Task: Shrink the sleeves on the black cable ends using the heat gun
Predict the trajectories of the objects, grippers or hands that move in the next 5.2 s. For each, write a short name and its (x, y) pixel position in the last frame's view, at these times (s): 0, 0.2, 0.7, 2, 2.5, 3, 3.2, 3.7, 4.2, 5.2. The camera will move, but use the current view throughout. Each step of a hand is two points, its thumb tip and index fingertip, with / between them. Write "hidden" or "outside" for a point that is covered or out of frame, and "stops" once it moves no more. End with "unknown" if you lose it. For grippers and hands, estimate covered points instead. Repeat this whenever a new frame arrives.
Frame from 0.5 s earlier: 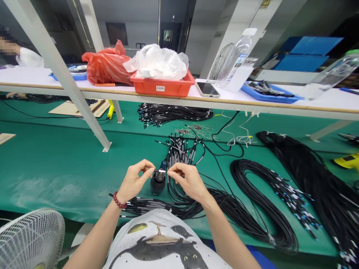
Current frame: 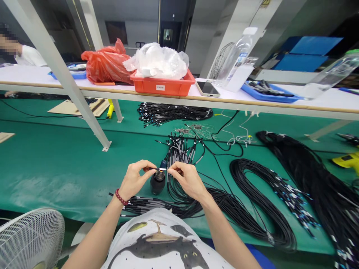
black cable with white sleeve: (163, 170) (162, 169) (163, 171) (161, 170) (161, 170) (162, 169) (162, 169) (162, 169) (162, 169) (160, 182)
left hand: (156, 170)/(157, 170) (156, 169)/(157, 170) (155, 169)/(156, 169) (155, 165)/(150, 178) (154, 167)/(152, 171) (155, 165)/(150, 176) (155, 166)/(151, 173) (154, 166)/(152, 171) (155, 166)/(153, 172) (152, 173)/(149, 187)
right hand: (169, 168)/(170, 176) (168, 168)/(169, 175) (170, 169)/(170, 178) (168, 169)/(168, 177) (168, 170)/(167, 176) (168, 170)/(168, 176) (168, 170)/(167, 175) (169, 170)/(168, 175) (169, 171)/(168, 174) (168, 182)/(170, 190)

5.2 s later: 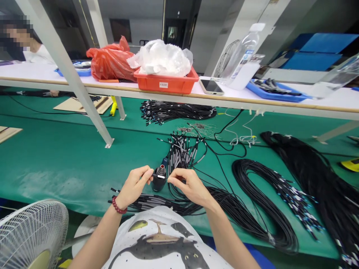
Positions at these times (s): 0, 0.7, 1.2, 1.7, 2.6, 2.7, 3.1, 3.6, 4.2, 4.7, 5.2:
black cable with white sleeve: (162, 177) (161, 181) (160, 184) (186, 170) hidden hidden hidden hidden hidden hidden hidden
black cable with white sleeve: hidden hidden hidden hidden (147, 196) (147, 196) (147, 194) (158, 204) (169, 184) (163, 170) (163, 166)
left hand: (153, 169)/(150, 182) (153, 174)/(149, 188) (151, 174)/(143, 194) (140, 174)/(139, 188) (138, 196)/(140, 196) (137, 196)/(139, 196) (131, 190)/(130, 196) (155, 203)/(153, 211) (157, 187)/(154, 191) (154, 165)/(148, 178) (156, 162)/(151, 173)
right hand: (169, 178)/(170, 185) (168, 183)/(169, 195) (167, 185)/(169, 193) (188, 172)/(187, 177) (194, 178)/(192, 178) (195, 180)/(193, 179) (196, 177)/(194, 175) (168, 213)/(161, 206) (177, 182)/(180, 191) (169, 169)/(173, 176) (168, 165)/(172, 171)

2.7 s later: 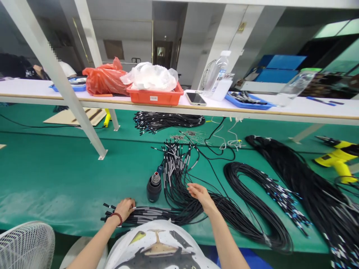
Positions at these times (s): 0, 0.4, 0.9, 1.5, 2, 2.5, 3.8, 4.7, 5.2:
black cable with white sleeve: (143, 208) (142, 204) (152, 209) (162, 189) (157, 176) (157, 173) stops
left hand: (132, 208)/(134, 208) (126, 201)/(125, 208) (149, 207)/(148, 216) (151, 193)/(148, 197) (148, 171)/(142, 185) (149, 169)/(145, 180) (149, 168)/(147, 181) stops
right hand: (188, 185)/(187, 185) (189, 181)/(187, 180) (162, 216)/(156, 211) (169, 186)/(173, 194) (162, 175)/(166, 181) (162, 172)/(165, 177) (164, 173)/(161, 177) stops

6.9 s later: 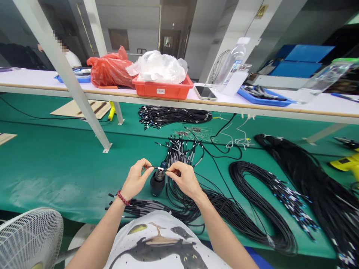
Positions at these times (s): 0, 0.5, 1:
left hand: (153, 166)/(151, 171) (153, 164)/(150, 175) (153, 167)/(149, 179)

